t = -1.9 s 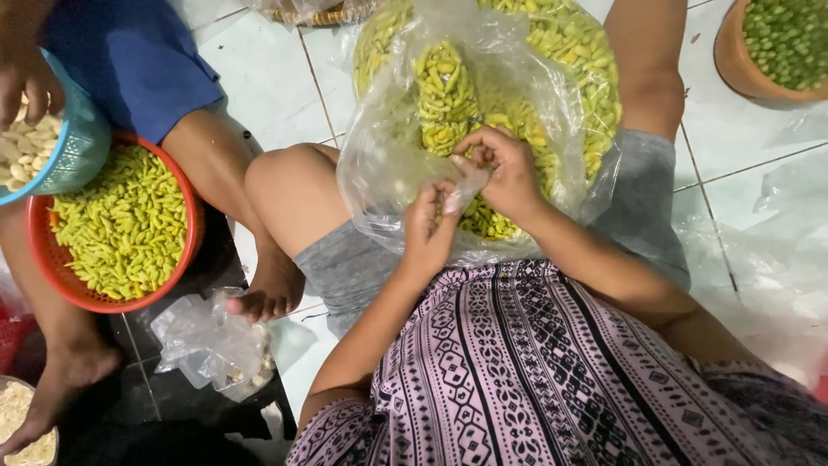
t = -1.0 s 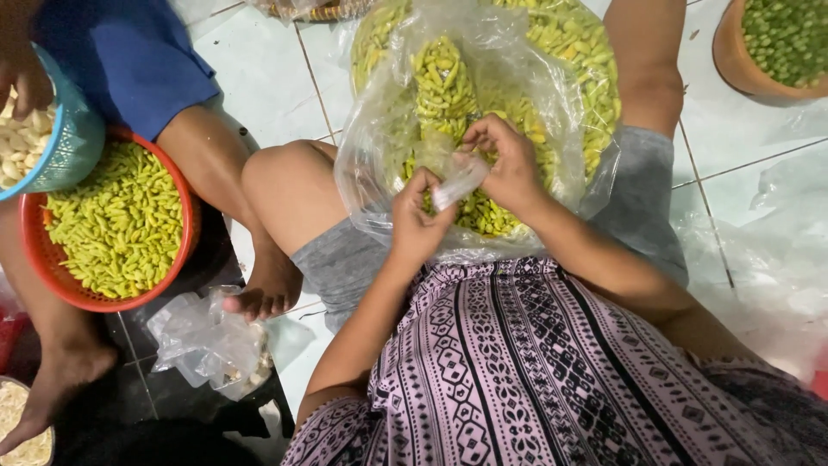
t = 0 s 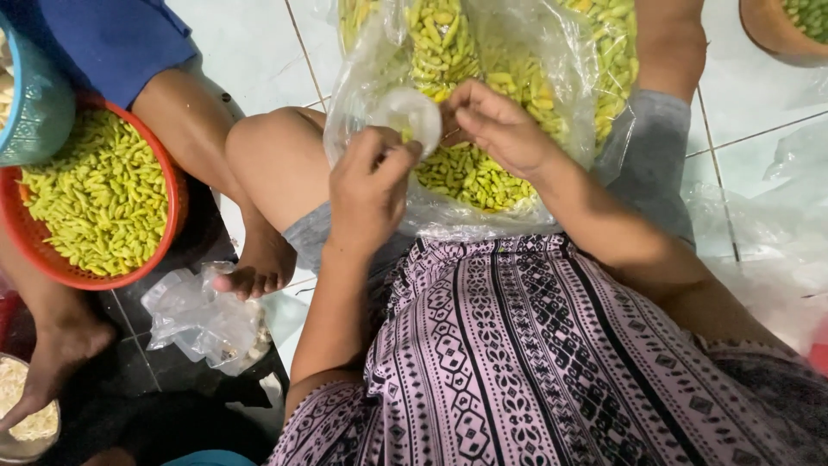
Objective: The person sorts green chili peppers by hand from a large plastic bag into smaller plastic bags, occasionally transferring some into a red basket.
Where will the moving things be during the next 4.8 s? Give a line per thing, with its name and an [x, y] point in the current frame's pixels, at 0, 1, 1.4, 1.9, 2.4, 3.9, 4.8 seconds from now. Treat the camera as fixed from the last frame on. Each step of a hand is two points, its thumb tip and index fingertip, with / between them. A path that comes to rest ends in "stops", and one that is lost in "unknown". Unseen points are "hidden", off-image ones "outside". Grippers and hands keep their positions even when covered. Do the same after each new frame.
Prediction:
small clear plastic bag: [409, 123] [412, 115] [410, 119] [417, 127] [462, 159] [458, 148] [400, 115]
handful of green chilies: hidden hidden [460, 167] [484, 164] [516, 119] [467, 147] [398, 119]
left hand: [405, 149]/[411, 147] [411, 149]/[420, 150] [412, 154]/[421, 150] [422, 156]/[421, 155] [485, 185]/[477, 180] [470, 179]/[471, 173] [401, 140]/[405, 141]
right hand: [456, 115]/[449, 117] [460, 204]/[428, 179] [454, 186]/[442, 163] [483, 122]/[462, 139] [533, 75]/[512, 92] [467, 148]/[470, 122] [423, 194]/[419, 174]

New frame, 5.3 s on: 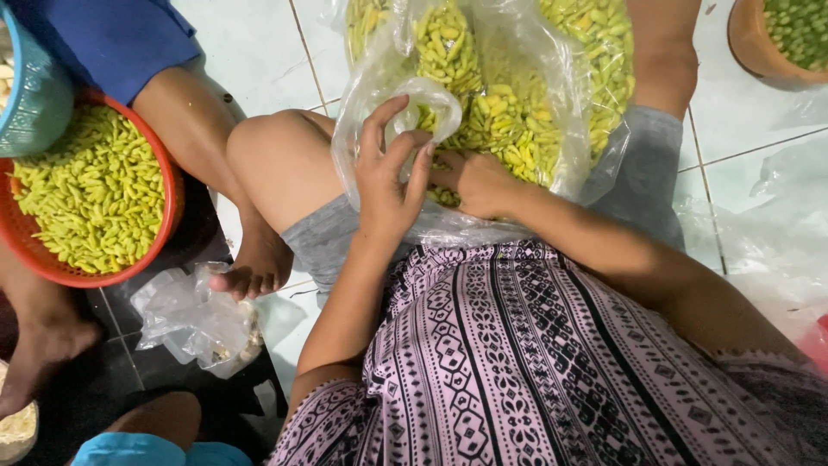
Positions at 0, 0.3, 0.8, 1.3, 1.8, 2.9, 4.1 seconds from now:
small clear plastic bag: [427, 116] [430, 121] [455, 139] [458, 157] [461, 150] [440, 129] [439, 148]
handful of green chilies: hidden [463, 157] [519, 135] [475, 140] [461, 150] hidden hidden
left hand: [426, 142]/[430, 144] [431, 144]/[432, 147] [458, 167]/[459, 168] [476, 180]/[468, 178] [467, 173]/[468, 170] [431, 153]/[439, 152] [428, 174]/[430, 167]
right hand: [435, 212]/[428, 182] [459, 168]/[449, 144] [527, 89]/[505, 112] [484, 113]/[476, 104] [478, 121]/[449, 117] [437, 218]/[445, 192] [498, 78]/[499, 108]

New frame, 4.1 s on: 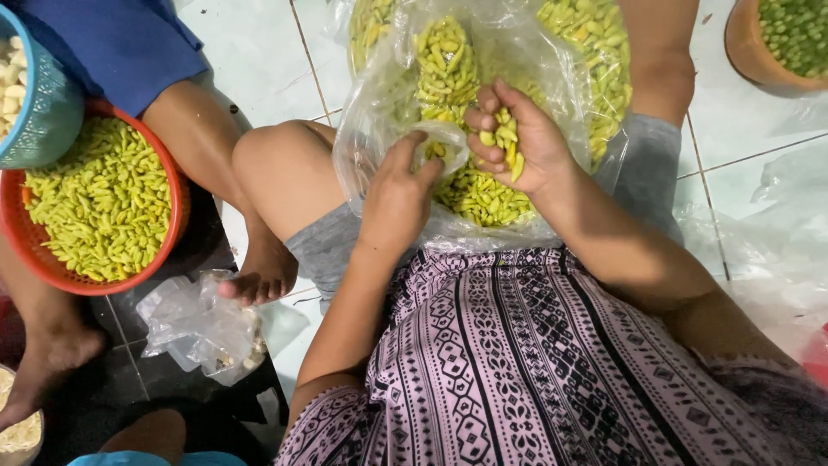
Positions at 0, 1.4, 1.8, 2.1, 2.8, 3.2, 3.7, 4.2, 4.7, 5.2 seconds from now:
small clear plastic bag: [440, 153] [427, 145] [425, 136] [440, 143] [445, 165] [494, 138] [550, 52] stops
small clear plastic bag: hidden hidden hidden hidden hidden hidden hidden [714, 179] [699, 54] [495, 98]
large plastic bag of chilies: [467, 126] [467, 126] [467, 126] [467, 126] [467, 126] [472, 115] [496, 93] [512, 87] stops
handful of green chilies: [505, 137] [433, 161] hidden hidden hidden hidden hidden hidden hidden hidden
left hand: [430, 178]/[432, 172] [414, 151]/[417, 154] [416, 138]/[415, 142] [435, 162]/[437, 161] [466, 182]/[463, 172] [492, 152]/[500, 148] outside [528, 48]/outside [578, 139]/[584, 97] [454, 103]/[480, 49]
right hand: [497, 84]/[498, 113] [472, 169]/[469, 161] [467, 218]/[466, 197] [487, 161]/[484, 170] [457, 132]/[437, 148] [570, 97]/[583, 42] [712, 41]/outside [688, 182]/[729, 162] [571, 191]/[541, 195] [549, 110]/[546, 79]

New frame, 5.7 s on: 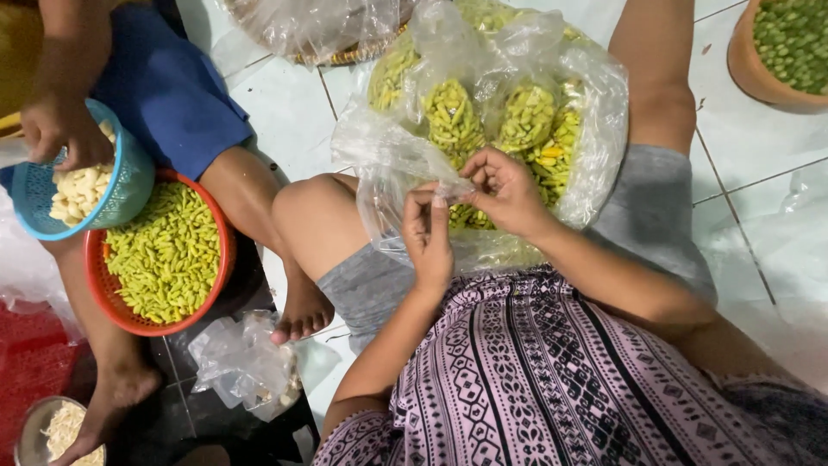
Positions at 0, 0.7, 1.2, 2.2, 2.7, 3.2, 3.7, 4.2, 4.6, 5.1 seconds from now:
small clear plastic bag: [408, 162] [401, 186] [444, 197] [463, 192] [459, 189] [460, 188] [452, 184] [467, 190] [469, 199] [485, 203]
handful of green and orange chilies: hidden hidden hidden hidden hidden hidden hidden [518, 208] [537, 190] [515, 169]
left hand: [438, 196]/[444, 205] [451, 201]/[451, 203] [467, 203]/[456, 193] [455, 198]/[445, 198] [460, 204]/[466, 191] [465, 209]/[463, 209] [457, 216]/[459, 209] [457, 216]/[463, 212] [462, 223]/[470, 218] [485, 226]/[489, 210]
right hand: [455, 193]/[464, 169] [467, 187]/[467, 185] [472, 180]/[467, 176] [472, 195]/[473, 159] [479, 187]/[471, 182] [531, 188]/[535, 182] [509, 228]/[535, 178] [507, 224]/[501, 205] [537, 160]/[518, 158] [523, 126]/[515, 138]

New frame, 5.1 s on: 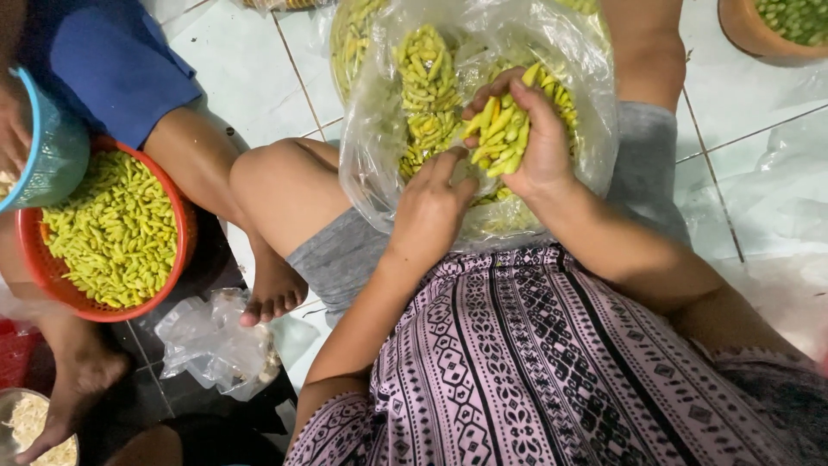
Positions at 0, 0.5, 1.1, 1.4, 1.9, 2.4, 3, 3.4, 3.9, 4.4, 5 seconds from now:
small clear plastic bag: [466, 171] [468, 171] [461, 174] [465, 168] [444, 167] [442, 155] [435, 152] [442, 155] [460, 154] [463, 156] [449, 164]
handful of green and orange chilies: [499, 133] [472, 163] [458, 169] [468, 166] [444, 167] [443, 158] hidden hidden hidden hidden hidden
handful of green chilies: hidden hidden hidden hidden hidden hidden hidden hidden [516, 162] [527, 139] [460, 148]
left hand: [466, 196]/[471, 178] [466, 192]/[467, 186] [469, 192]/[474, 182] [470, 194]/[475, 189] [454, 196]/[440, 198] [445, 186]/[445, 182] [443, 179]/[440, 178] [442, 183]/[445, 184] [458, 186]/[457, 183] [466, 189]/[464, 187] [461, 192]/[453, 187]
right hand: [510, 84]/[500, 98] [497, 126]/[473, 136] [469, 154]/[433, 172] [483, 141]/[471, 131] [481, 23]/[490, 19] [461, 142]/[462, 127] [468, 203]/[488, 159] [472, 209]/[486, 164] [509, 152]/[494, 134] [536, 103]/[509, 111] [479, 104]/[456, 111]

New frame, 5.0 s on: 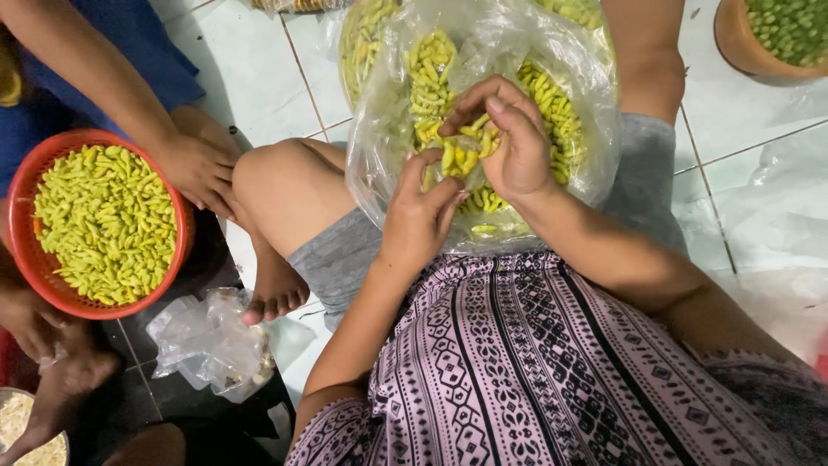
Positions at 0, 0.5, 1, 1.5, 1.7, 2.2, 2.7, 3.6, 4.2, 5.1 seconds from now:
small clear plastic bag: [455, 163] [458, 165] [451, 160] [451, 158] [447, 160] [449, 155] [430, 170] [433, 182] [434, 179] [416, 133]
handful of green chilies: [468, 146] [461, 163] [453, 160] hidden hidden hidden hidden hidden hidden hidden
handful of green chilies: hidden hidden hidden [496, 180] [515, 162] [514, 127] [436, 155] [437, 174] [438, 175] hidden
left hand: [467, 191]/[459, 187] [463, 193]/[454, 190] [449, 192]/[445, 195] [449, 187]/[449, 191] [444, 185]/[446, 187] [439, 192]/[454, 179] [442, 195]/[444, 189] [448, 195]/[451, 187] [448, 195]/[451, 188] [403, 134]/[408, 141]
right hand: [489, 104]/[466, 110] [517, 109]/[454, 124] [487, 200]/[493, 166] [484, 199]/[480, 173] [510, 163]/[502, 147] [511, 90]/[507, 100] [436, 121]/[436, 123] [436, 148]/[435, 178] [461, 155]/[401, 161] [501, 178]/[501, 169]

